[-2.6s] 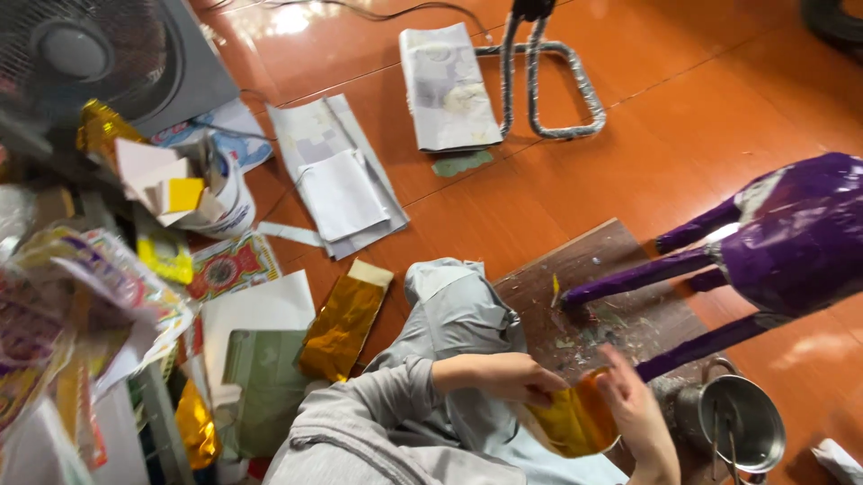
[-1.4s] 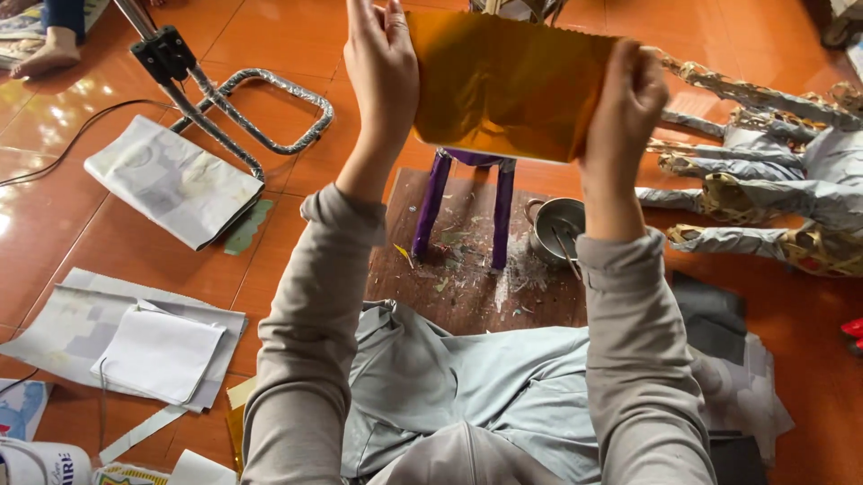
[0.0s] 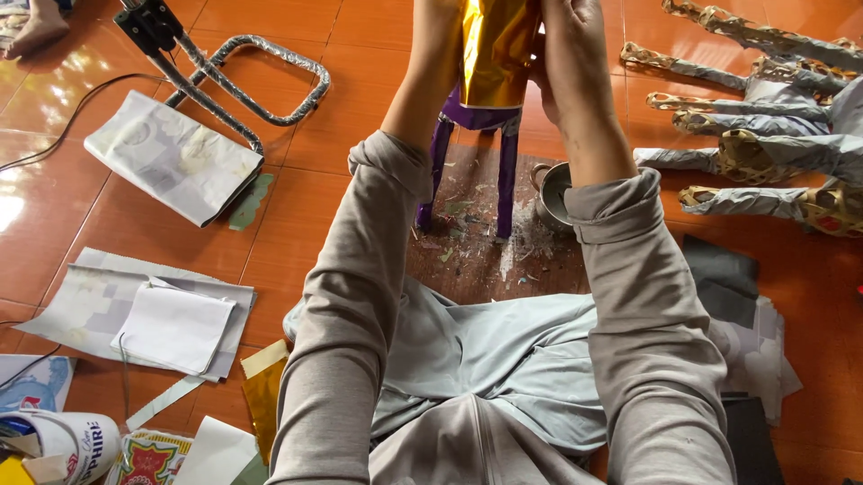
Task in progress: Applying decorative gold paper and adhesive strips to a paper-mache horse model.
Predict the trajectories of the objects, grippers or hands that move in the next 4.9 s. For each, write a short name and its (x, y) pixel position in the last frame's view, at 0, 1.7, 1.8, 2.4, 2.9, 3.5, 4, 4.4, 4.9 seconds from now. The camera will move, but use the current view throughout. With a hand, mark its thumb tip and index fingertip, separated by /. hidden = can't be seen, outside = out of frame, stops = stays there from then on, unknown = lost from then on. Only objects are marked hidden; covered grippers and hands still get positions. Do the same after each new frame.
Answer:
gold foil sheet: (496, 51) (327, 56) (340, 93) (393, 194) (395, 221) (404, 224) (405, 217) (412, 218) (415, 222)
purple paper-mache horse: (479, 119) (405, 73) (395, 89) (382, 121) (368, 142) (366, 140) (362, 133) (368, 135) (374, 132)
left hand: outside/(459, 3) outside (265, 62)/(321, 47) (319, 190)/(354, 149) (330, 235)/(351, 186) (335, 247)/(347, 201) (354, 238)/(348, 207) (362, 239)/(359, 207) (373, 238)/(361, 204)
right hand: outside (498, 150)/(483, 120) (455, 193)/(450, 168) (399, 189)/(429, 167) (434, 248)/(462, 198) (430, 259)/(426, 255) (414, 236)/(427, 227) (416, 229)/(435, 225) (425, 250)/(434, 230)

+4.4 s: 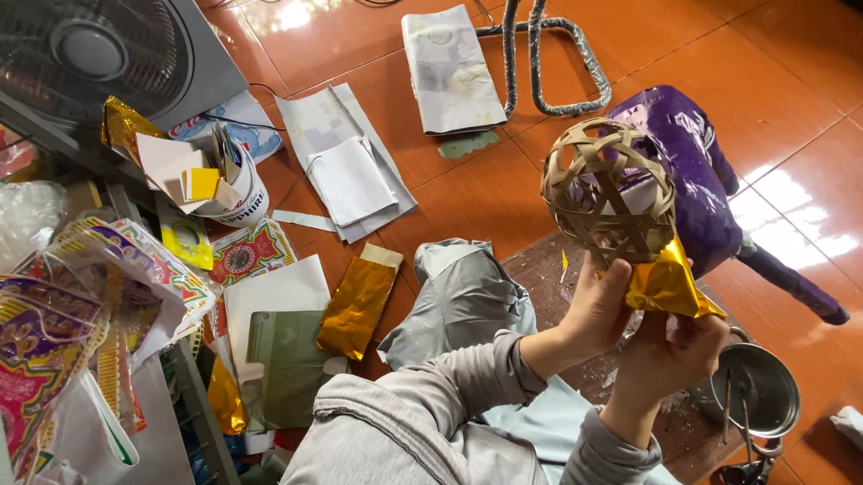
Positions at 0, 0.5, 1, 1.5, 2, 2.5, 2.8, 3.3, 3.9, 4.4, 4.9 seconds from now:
gold foil sheet: (669, 286) (675, 294) (672, 292) (660, 290) (632, 262) (640, 267) (647, 275) (641, 265) (633, 262) (640, 268) (636, 274)
purple paper-mache horse: (685, 175) (691, 177) (687, 173) (677, 172) (679, 190) (706, 201) (713, 203) (707, 201) (700, 193) (713, 197) (719, 196)
left hand: (619, 263)/(632, 232) (627, 271)/(633, 230) (626, 272)/(628, 233) (620, 272)/(624, 231) (585, 234)/(640, 230) (590, 240)/(641, 225) (597, 246)/(636, 225) (591, 238)/(646, 232) (583, 237)/(637, 224) (597, 245)/(650, 236) (601, 255)/(642, 232)
right hand: (654, 293)/(676, 308) (657, 323)/(685, 317) (631, 344)/(637, 333) (703, 357)/(664, 339) (633, 300)/(644, 289) (651, 284)/(655, 275) (649, 265)/(695, 256) (653, 291)/(679, 287) (658, 297)/(663, 294) (670, 296)/(670, 297) (646, 274)/(685, 274)

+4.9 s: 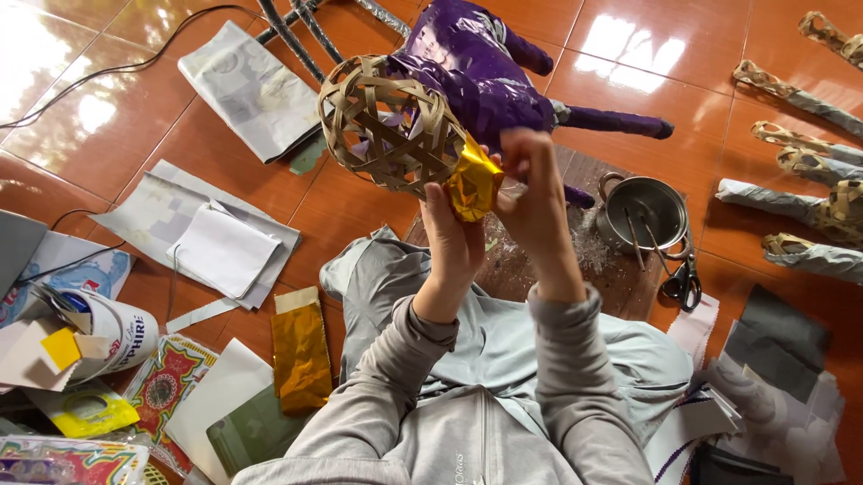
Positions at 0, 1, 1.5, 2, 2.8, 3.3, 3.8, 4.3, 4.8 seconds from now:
gold foil sheet: (473, 182) (451, 159) (447, 150) (441, 154) (440, 147) (443, 130) (534, 70) outside outside
purple paper-mache horse: (479, 78) (475, 72) (472, 81) (467, 79) (472, 83) (477, 76) (525, 76) (567, 76) (576, 82)
left hand: (427, 190)/(451, 145) (402, 165)/(442, 128) (396, 159)/(434, 118) (393, 159)/(436, 123) (387, 157)/(432, 117) (390, 127)/(440, 96) unknown
right hand: (486, 175)/(512, 155) (480, 159)/(484, 149) (477, 160)/(486, 160) (464, 154)/(477, 160) (446, 185)/(443, 171) (446, 183)/(455, 157) (571, 195)/(564, 181) (589, 84)/(612, 26) (613, 88)/(626, 50)

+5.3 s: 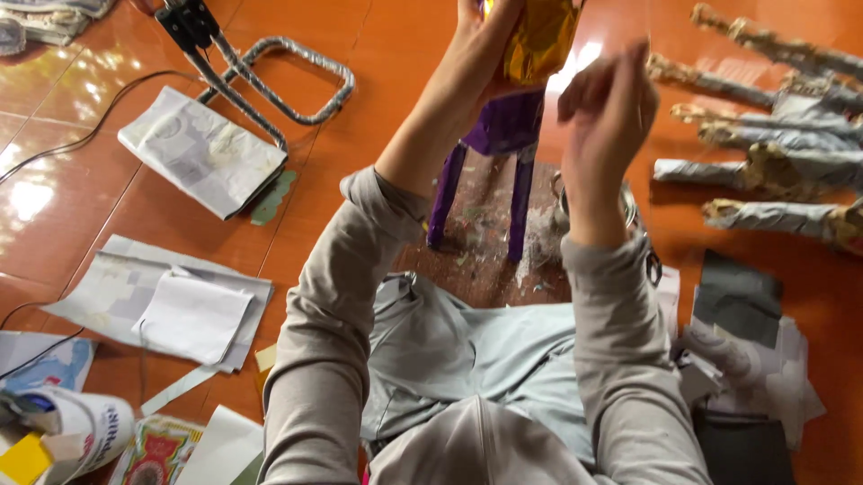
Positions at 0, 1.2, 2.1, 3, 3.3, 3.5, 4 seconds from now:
gold foil sheet: (539, 38) (481, 151) hidden hidden hidden hidden hidden
purple paper-mache horse: (506, 119) (498, 135) (543, 111) stops
white-backed zigzag paper strip: hidden hidden (703, 427) (715, 427) (545, 307) (481, 322) (484, 322)
left hand: outside (446, 233)/(435, 215) (505, 368)/(510, 345) (527, 398)/(535, 368) (503, 319)/(530, 344) (481, 292)/(505, 302) (493, 308)/(506, 291)
right hand: (630, 54)/(579, 103) (508, 241)/(522, 223) (671, 345)/(671, 342) (732, 425)/(750, 421) (535, 350)/(537, 338) (490, 365)/(486, 355) (511, 306)/(516, 286)

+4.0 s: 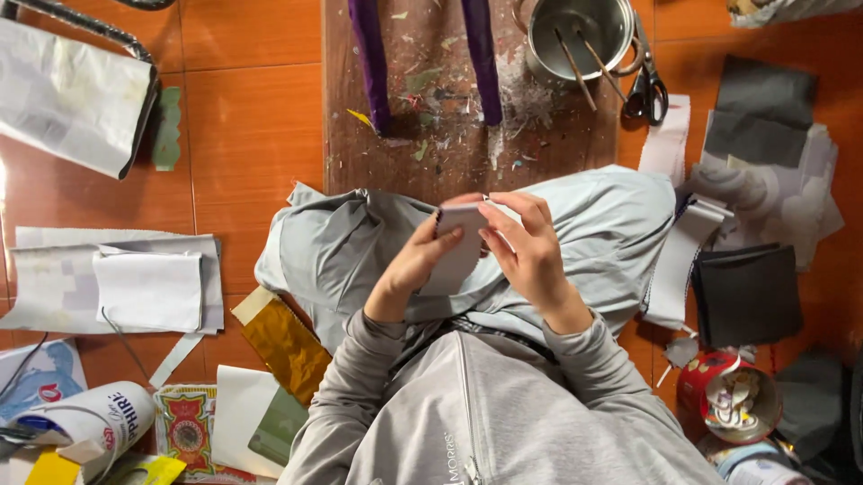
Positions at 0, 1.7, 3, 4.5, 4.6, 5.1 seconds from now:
white-backed zigzag paper strip: (456, 245) (409, 244) (355, 229) (437, 238) (461, 237) (459, 220)
black-handled pinking shears: (646, 86) (654, 87) (444, 267) (476, 204) (504, 197) (489, 267)
left hand: (462, 229)/(474, 199) (373, 207)/(378, 195) (341, 234)/(331, 199) (426, 248)/(423, 218) (453, 256)/(449, 225) (422, 215)/(469, 226)
right hand: (481, 231)/(481, 210) (662, 108)/(692, 86) (456, 335)/(420, 269) (468, 255)/(452, 205) (479, 233)/(479, 191) (458, 286)/(463, 255)

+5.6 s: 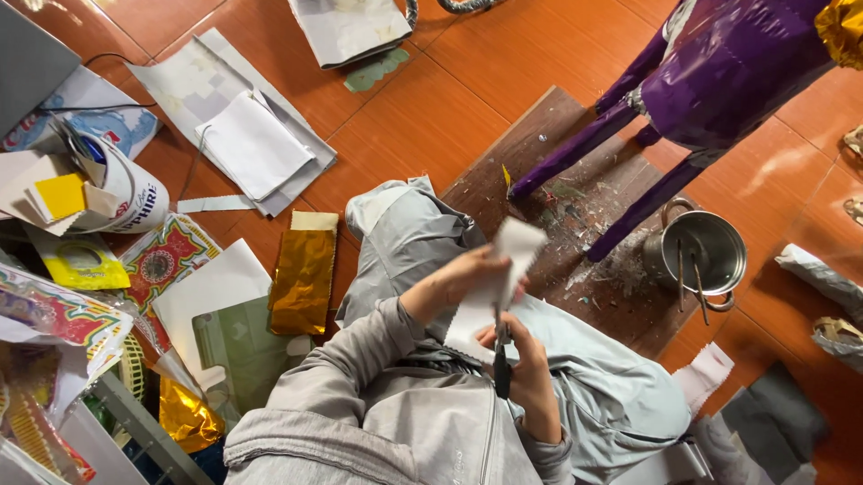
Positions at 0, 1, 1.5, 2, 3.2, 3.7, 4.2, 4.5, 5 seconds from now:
white-backed zigzag paper strip: (496, 286) (479, 232) (484, 263) (499, 268) (501, 282) (574, 313) (565, 318) stops
black-handled pinking shears: (502, 348) (504, 317) (511, 313) (542, 340) hidden hidden hidden hidden hidden
thin glue brush stick: (700, 288) (700, 288) (700, 288) (700, 288) (700, 288) (700, 288) (700, 288) (764, 308) (785, 312)
left hand: (509, 262)/(524, 257) (483, 223)/(494, 226) (483, 259)/(491, 260) (492, 265)/(504, 263) (520, 261)/(526, 269) (521, 314)/(531, 305) (519, 302)/(526, 289) (518, 298)/(523, 294) (520, 291)/(523, 289)
right hand: (477, 364)/(492, 317) (492, 351)/(490, 304) (541, 365)/(484, 306) (556, 345)/(537, 306) (595, 309)/(592, 310) (620, 309)/(619, 308) (674, 338)/(689, 345) (689, 325)/(706, 320) (707, 338)/(714, 328)

